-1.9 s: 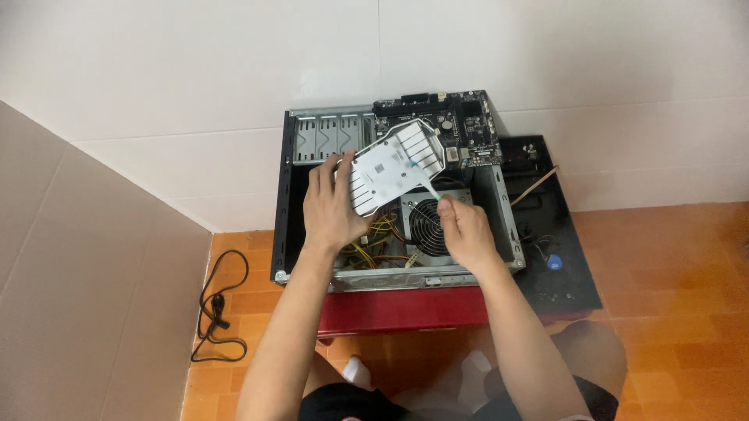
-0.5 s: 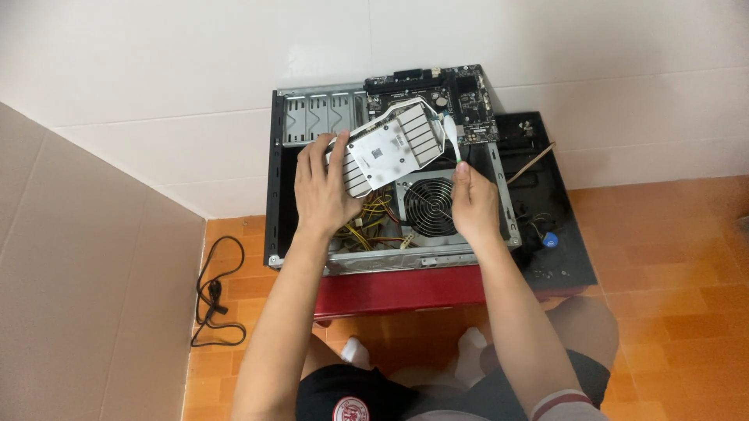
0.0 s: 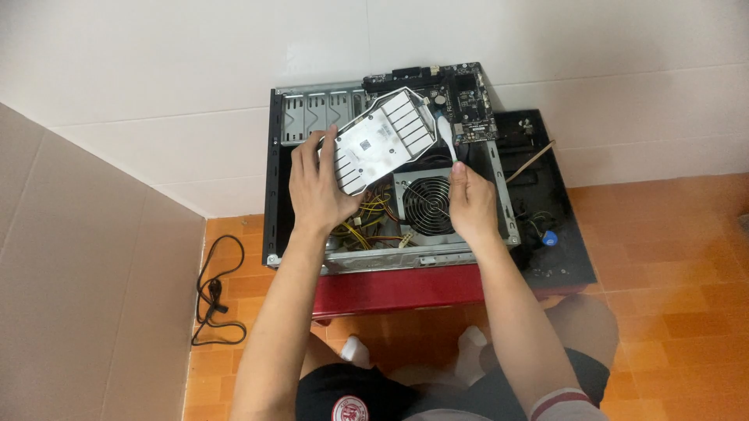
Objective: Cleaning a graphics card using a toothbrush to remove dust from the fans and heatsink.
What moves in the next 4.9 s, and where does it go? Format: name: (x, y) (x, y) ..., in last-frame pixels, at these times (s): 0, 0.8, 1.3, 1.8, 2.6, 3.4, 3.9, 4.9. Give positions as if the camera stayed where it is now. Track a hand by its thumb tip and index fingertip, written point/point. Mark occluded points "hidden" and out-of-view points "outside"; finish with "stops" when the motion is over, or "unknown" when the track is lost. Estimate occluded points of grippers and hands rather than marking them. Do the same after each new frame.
white dual-fan graphics card cooler: (374, 143) (384, 157) (405, 182) (405, 182) (371, 147) (370, 165) (372, 161) (375, 157)
green and white toothbrush: (454, 158) (448, 158) (496, 145) (426, 137) (399, 146) (432, 171) (417, 179) (424, 174)
left hand: (362, 181)/(336, 126) (346, 186)/(356, 132) (354, 178)/(388, 153) (345, 172)/(382, 151) (389, 200)/(335, 128) (362, 195)/(372, 139) (368, 194)/(364, 136) (366, 184)/(381, 143)
right hand: (458, 165)/(448, 195) (454, 164)/(446, 194) (465, 158)/(466, 154) (411, 196)/(438, 173) (351, 183)/(376, 172) (423, 179)/(431, 198) (414, 183)/(427, 203) (423, 176)/(429, 198)

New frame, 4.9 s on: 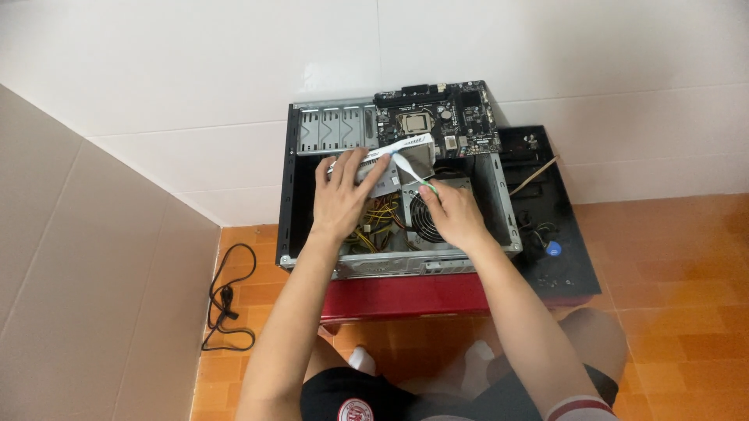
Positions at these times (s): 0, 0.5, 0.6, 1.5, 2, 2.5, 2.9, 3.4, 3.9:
white dual-fan graphics card cooler: (380, 167) (381, 170) (381, 171) (371, 156) (379, 168) (383, 173) (382, 173) (380, 170) (393, 176)
green and white toothbrush: (426, 184) (428, 183) (432, 177) (440, 179) (429, 186) (426, 186) (440, 180) (442, 173) (469, 169)
left hand: (371, 194)/(386, 153) (378, 197)/(378, 146) (381, 199)/(375, 145) (383, 191)/(348, 137) (378, 199)/(369, 147) (376, 204)/(380, 153) (376, 203)/(379, 153) (378, 200)/(372, 149) (387, 205)/(371, 151)
right hand: (425, 185)/(431, 207) (427, 185)/(433, 206) (431, 181)/(436, 204) (437, 181)/(440, 205) (429, 188)/(436, 213) (425, 186)/(431, 210) (436, 181)/(438, 205) (442, 179)/(442, 206) (423, 192)/(451, 185)

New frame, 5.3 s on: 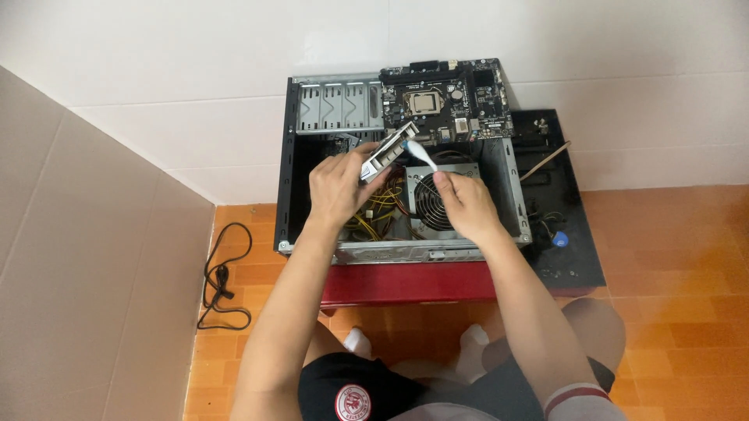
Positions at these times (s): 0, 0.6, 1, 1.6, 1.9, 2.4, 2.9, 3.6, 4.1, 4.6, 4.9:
white dual-fan graphics card cooler: (377, 157) (381, 159) (380, 160) (374, 152) (380, 156) (383, 158) (382, 159) (374, 154) (376, 158) (378, 167) (395, 163)
green and white toothbrush: (438, 172) (445, 168) (442, 169) (434, 179) (431, 182) (429, 184) (434, 180) (441, 170) (456, 151) (460, 152) (496, 148)
left hand: (383, 168)/(366, 162) (386, 170)/(368, 165) (386, 171)/(367, 166) (380, 165)/(360, 159) (386, 169)/(367, 164) (387, 171)/(369, 164) (386, 170)/(368, 163) (385, 171)/(367, 160) (384, 168)/(388, 176) (378, 191)/(400, 146) (388, 188)/(390, 129)
right hand: (439, 176)/(443, 204) (443, 172)/(444, 197) (442, 172)/(445, 198) (432, 180)/(437, 203) (429, 181)/(436, 204) (427, 184)/(440, 209) (431, 179)/(438, 203) (441, 170)/(448, 200) (432, 186)/(433, 175) (429, 189)/(450, 183) (451, 172)/(471, 166)

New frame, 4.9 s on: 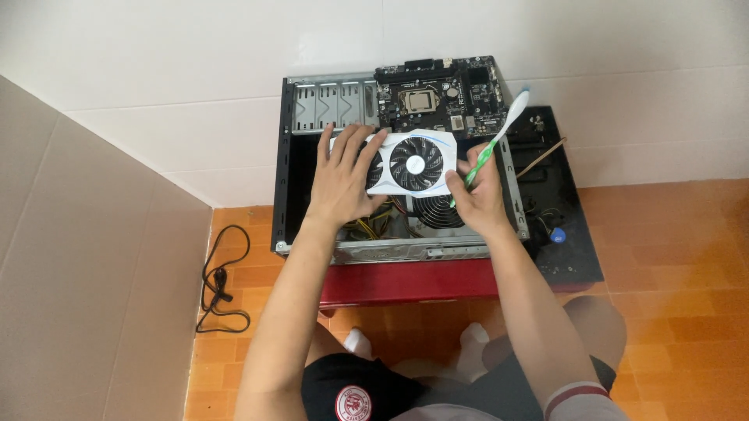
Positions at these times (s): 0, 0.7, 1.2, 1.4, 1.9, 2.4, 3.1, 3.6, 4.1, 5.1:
white dual-fan graphics card cooler: (391, 163) (375, 147) (379, 152) (380, 153) (377, 152) (375, 150) (381, 155) (362, 141) (382, 151) (384, 155)
green and white toothbrush: (490, 146) (441, 162) (432, 168) (439, 164) (444, 165) (446, 164) (447, 164) (449, 165) (454, 165) (460, 156)
left hand: (384, 188)/(386, 129) (365, 178)/(381, 134) (363, 182)/(389, 137) (364, 182)/(390, 137) (363, 181)/(387, 135) (364, 179)/(384, 132) (368, 182)/(376, 129) (367, 165)/(347, 114) (375, 174)/(374, 124) (365, 179)/(381, 129)
right hand: (447, 171)/(466, 165) (440, 167)/(444, 185) (432, 172)/(436, 192) (437, 169)/(444, 191) (442, 170)/(447, 194) (444, 170)/(451, 197) (446, 168)/(452, 200) (446, 168)/(456, 198) (452, 166)/(459, 197) (460, 163)/(467, 199)

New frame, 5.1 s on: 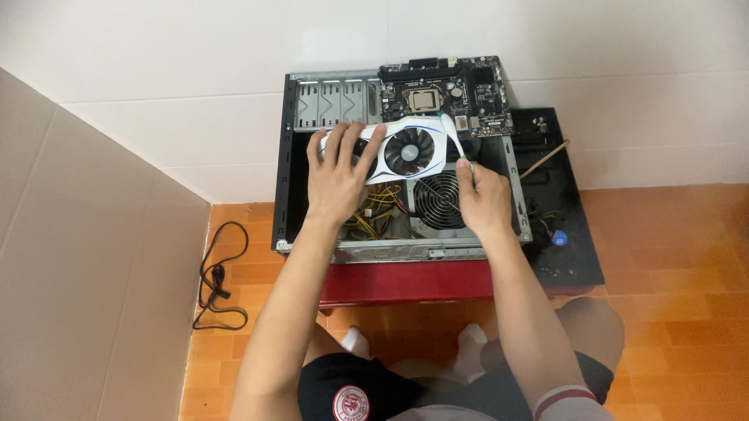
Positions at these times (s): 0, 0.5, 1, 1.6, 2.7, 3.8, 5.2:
white dual-fan graphics card cooler: (385, 153) (370, 141) (362, 134) (373, 139) (387, 156) (418, 159) (400, 136)
green and white toothbrush: (462, 156) (456, 161) (430, 182) (431, 182) (455, 160) (525, 143) (431, 171)
left hand: (366, 177)/(383, 127) (367, 167)/(358, 114) (367, 160)/(348, 108) (369, 169)/(372, 125) (372, 185)/(396, 143) (395, 196)/(377, 126) (390, 177)/(361, 125)
right hand: (463, 162)/(468, 199) (455, 165)/(461, 198) (430, 185)/(442, 211) (431, 184)/(440, 211) (449, 166)/(461, 193) (480, 153)/(496, 164) (439, 177)/(439, 196)

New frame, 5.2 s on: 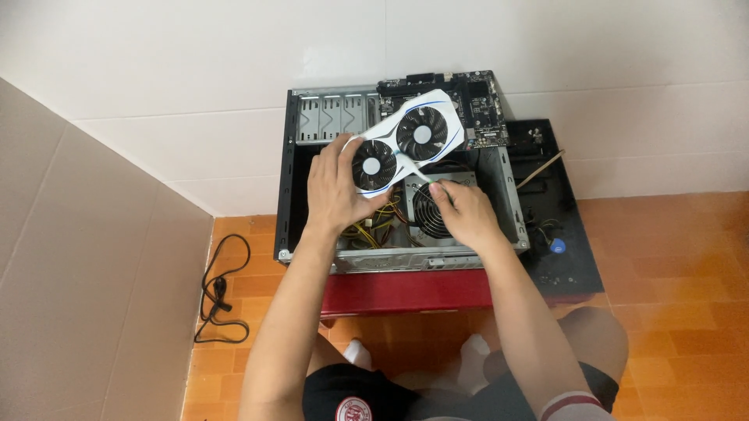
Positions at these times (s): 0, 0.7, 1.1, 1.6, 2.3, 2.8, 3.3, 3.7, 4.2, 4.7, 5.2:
white dual-fan graphics card cooler: (398, 147) (408, 160) (406, 158) (375, 130) (410, 163) (413, 170) (407, 159) (400, 151) (396, 147) (400, 150) (406, 156)
green and white toothbrush: (428, 180) (453, 163) (447, 167) (418, 193) (442, 176) (461, 166) (464, 162) (463, 162) (436, 182) (427, 188) (430, 185)
left hand: (388, 187)/(360, 137) (384, 192)/(381, 146) (385, 191)/(379, 147) (375, 176)/(333, 128) (389, 200)/(373, 144) (390, 204)/(384, 148) (391, 193)/(371, 142) (390, 188)/(363, 138) (387, 186)/(357, 138) (389, 189)/(363, 140) (392, 193)/(371, 141)
right hand: (436, 186)/(437, 205) (455, 173)/(448, 197) (448, 174)/(446, 199) (424, 196)/(428, 219) (441, 180)/(445, 208) (460, 174)/(461, 211) (465, 171)/(467, 212) (466, 171)/(466, 209) (440, 183)/(452, 218) (429, 191)/(442, 221) (431, 188)/(443, 217)

